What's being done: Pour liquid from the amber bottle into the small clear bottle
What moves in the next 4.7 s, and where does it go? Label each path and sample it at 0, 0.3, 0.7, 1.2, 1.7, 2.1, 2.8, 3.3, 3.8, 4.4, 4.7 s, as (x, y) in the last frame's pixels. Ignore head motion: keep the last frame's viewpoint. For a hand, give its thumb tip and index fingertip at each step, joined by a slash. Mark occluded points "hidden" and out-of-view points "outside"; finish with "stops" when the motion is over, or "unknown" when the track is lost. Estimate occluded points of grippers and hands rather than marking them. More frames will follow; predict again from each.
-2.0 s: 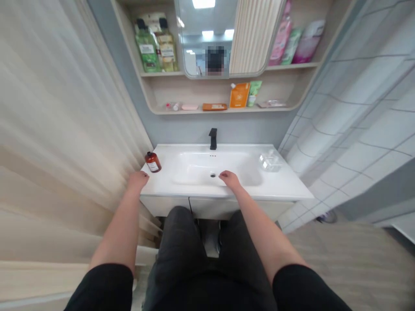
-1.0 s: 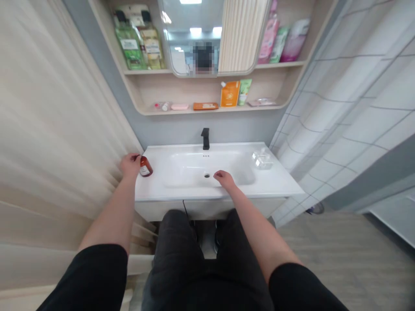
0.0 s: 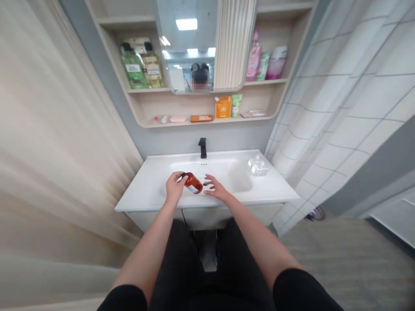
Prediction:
amber bottle with white label: (193, 183) (201, 185) (206, 187) (209, 190) (212, 194) (265, 175) (272, 176) (272, 176) (255, 177) (212, 198) (211, 201)
small black bottle cap: (184, 175) (192, 179) (197, 179) (201, 181) (209, 185) (271, 167) (277, 167) (277, 167) (258, 170) (206, 190) (203, 191)
left hand: (187, 176)/(183, 174) (195, 180)/(193, 177) (198, 181)/(198, 176) (203, 182)/(200, 173) (209, 186)/(209, 178) (182, 186)/(180, 184) (180, 189)/(178, 191) (179, 189)/(177, 192) (179, 189)/(178, 191) (203, 192)/(208, 189) (207, 192)/(204, 196)
right hand: (203, 193)/(204, 177) (197, 195)/(200, 178) (201, 196)/(204, 181) (204, 197)/(207, 181) (207, 202)/(209, 185) (257, 179)/(267, 173) (251, 189)/(255, 188) (269, 180)/(284, 180) (247, 181)/(255, 175) (208, 209)/(209, 190) (206, 213)/(206, 192)

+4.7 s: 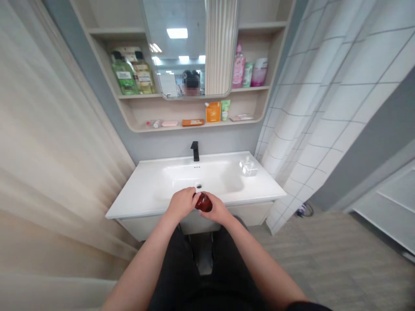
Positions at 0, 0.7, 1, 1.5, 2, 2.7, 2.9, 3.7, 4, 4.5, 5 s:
amber bottle with white label: (204, 202) (201, 202) (202, 200) (213, 189) (213, 183) (180, 194) (147, 188) (134, 185) stops
small black bottle cap: (196, 193) (190, 196) (171, 191) (149, 184) (147, 177) stops
small clear bottle: (249, 170) (249, 170) (249, 170) (249, 170) (249, 170) (249, 170) (249, 170) (226, 179) (217, 182) (198, 189) (198, 190)
white pump dispenser top: hidden hidden hidden hidden hidden hidden hidden hidden (216, 179) (196, 185) (197, 186)
left hand: (199, 194)/(197, 197) (195, 193)/(190, 201) (189, 188)/(186, 196) (152, 185)/(149, 185) (149, 178)/(145, 179) (181, 197)/(177, 190) (151, 189)/(144, 189) (141, 197)/(131, 193) (185, 190)/(184, 185) (198, 188)/(199, 184) (198, 189)/(199, 185)
right hand: (200, 214)/(199, 194) (200, 213)/(198, 192) (199, 212)/(200, 191) (208, 193)/(213, 181) (208, 186)/(213, 177) (187, 207)/(191, 185) (216, 191)/(219, 181) unknown

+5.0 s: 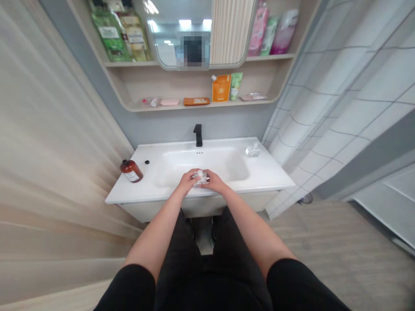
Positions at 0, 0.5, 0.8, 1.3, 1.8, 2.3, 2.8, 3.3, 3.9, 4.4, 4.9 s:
amber bottle with white label: (132, 171) (132, 171) (132, 171) (132, 171) (132, 171) (132, 171) (132, 171) (132, 171) (132, 171) (129, 168) (204, 162)
small clear bottle: (202, 178) (201, 179) (201, 178) (202, 177) (203, 178) (201, 178) (201, 178) (201, 178) (201, 178) (202, 178) (232, 182)
white pump dispenser top: (200, 174) (199, 174) (198, 174) (199, 173) (196, 175) (196, 168) (193, 167) (139, 185) (134, 187) (140, 183) (140, 183)
left hand: (201, 177)/(202, 173) (204, 179)/(200, 173) (204, 179)/(200, 173) (203, 179)/(199, 172) (203, 177)/(201, 168) (201, 172)/(203, 165) (194, 170)/(196, 165) (144, 184)/(139, 187) (139, 184)/(132, 182) (138, 168)/(122, 164) (208, 164)/(200, 152)
right hand: (199, 186)/(200, 175) (199, 187)/(200, 175) (198, 187)/(199, 175) (198, 187)/(200, 175) (199, 187)/(200, 174) (198, 187)/(200, 175) (199, 187)/(201, 174) (199, 187)/(201, 175) (199, 187)/(202, 175) (199, 187)/(202, 174) (228, 191)/(231, 177)

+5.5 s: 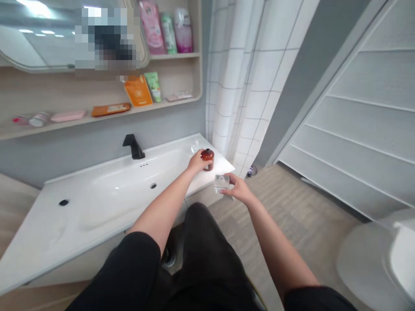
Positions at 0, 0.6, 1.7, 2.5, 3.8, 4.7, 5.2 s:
amber bottle with white label: (207, 160) (204, 161) (206, 160) (145, 183) (144, 188) stops
small clear bottle: (222, 183) (181, 187) (98, 202) (116, 191) (126, 192) stops
left hand: (211, 162)/(205, 149) (181, 200)/(178, 179) (104, 205)/(96, 199) (124, 194)/(113, 188) (129, 198)/(123, 186) (126, 200)/(125, 184) (125, 201)/(125, 183)
right hand: (219, 191)/(221, 177) (180, 200)/(178, 182) (202, 159)/(219, 148) (145, 189)/(150, 174) (151, 195)/(146, 179) stops

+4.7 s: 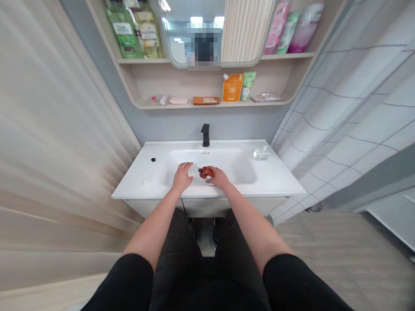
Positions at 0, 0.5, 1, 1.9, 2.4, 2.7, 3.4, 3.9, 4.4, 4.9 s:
small clear bottle: (193, 170) (193, 170) (193, 171) (193, 170) (193, 169) (194, 168) (195, 166) (195, 164) (196, 163) (197, 161)
left hand: (191, 176)/(194, 163) (190, 176)/(195, 163) (190, 177)/(195, 163) (189, 176)/(194, 163) (189, 175)/(195, 162) (189, 174)/(195, 161) (189, 171)/(197, 159) (189, 170)/(198, 158) (189, 168)/(199, 156) (190, 166)/(201, 155)

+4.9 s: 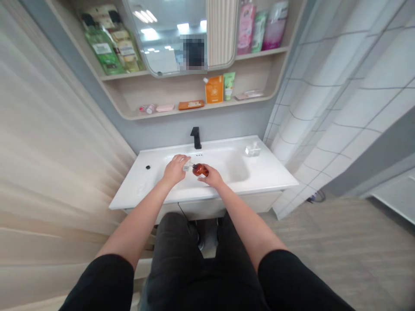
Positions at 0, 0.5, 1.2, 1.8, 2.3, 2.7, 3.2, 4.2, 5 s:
small clear bottle: (188, 164) (189, 163) (190, 162) (191, 161) (193, 159) (195, 158) (198, 155) (201, 151) (199, 147)
left hand: (181, 170)/(191, 158) (181, 168)/(192, 157) (182, 166)/(193, 156) (184, 164)/(195, 155) (186, 163)/(198, 154) (189, 161)/(202, 153) (191, 159)/(203, 153) (198, 158)/(209, 154) (200, 157)/(208, 154)
right hand: (198, 180)/(200, 165) (198, 179)/(200, 164) (198, 178)/(201, 163) (198, 178)/(202, 163) (198, 177)/(202, 162) (199, 175)/(204, 160) (199, 174)/(204, 160) stops

